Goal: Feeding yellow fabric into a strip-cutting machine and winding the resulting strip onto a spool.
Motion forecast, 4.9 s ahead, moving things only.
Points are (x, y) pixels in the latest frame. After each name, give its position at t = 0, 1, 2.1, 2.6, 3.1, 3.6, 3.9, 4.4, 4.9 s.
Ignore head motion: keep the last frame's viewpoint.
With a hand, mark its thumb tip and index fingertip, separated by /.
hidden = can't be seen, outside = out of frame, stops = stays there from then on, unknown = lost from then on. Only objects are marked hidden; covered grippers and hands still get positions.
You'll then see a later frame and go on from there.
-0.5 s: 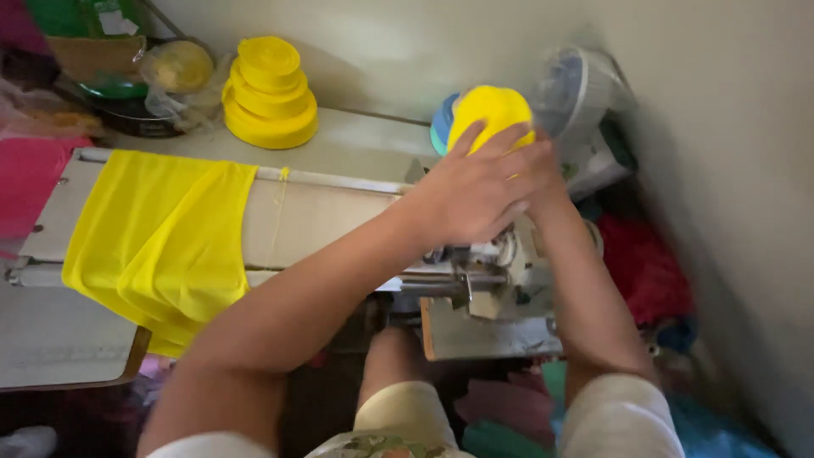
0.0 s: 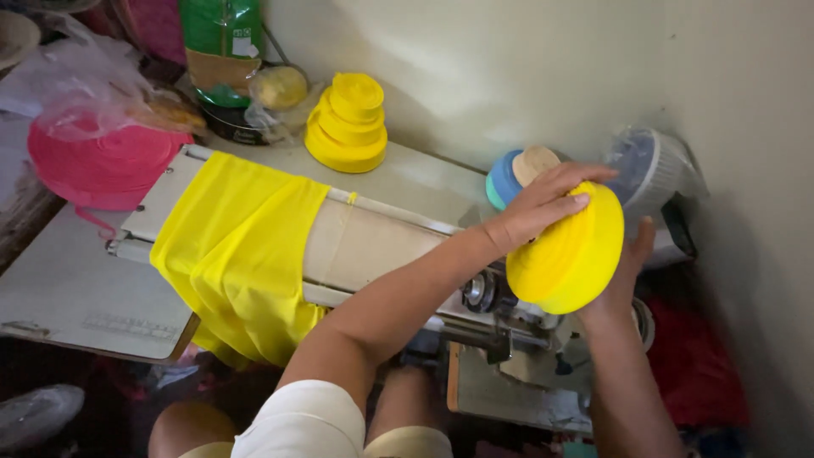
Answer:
large roll of yellow fabric strip: (566, 248) (387, 222) (383, 243) (391, 244) (390, 245) (396, 250) stops
left hand: (588, 192)/(614, 168) (316, 242)/(323, 226) (360, 288)/(357, 274) (350, 293)/(364, 291) (353, 290)/(364, 280) (353, 293)/(369, 287) (358, 293)/(374, 289) (360, 300)/(375, 296) (369, 305)/(367, 299)
right hand: (652, 234)/(590, 196) (428, 202)/(425, 183) (372, 292)/(382, 300) (367, 298)/(374, 307) (379, 290)/(384, 301) (384, 298)/(383, 299) (384, 288)/(384, 294) (381, 295)/(386, 301) (384, 295)/(383, 299)

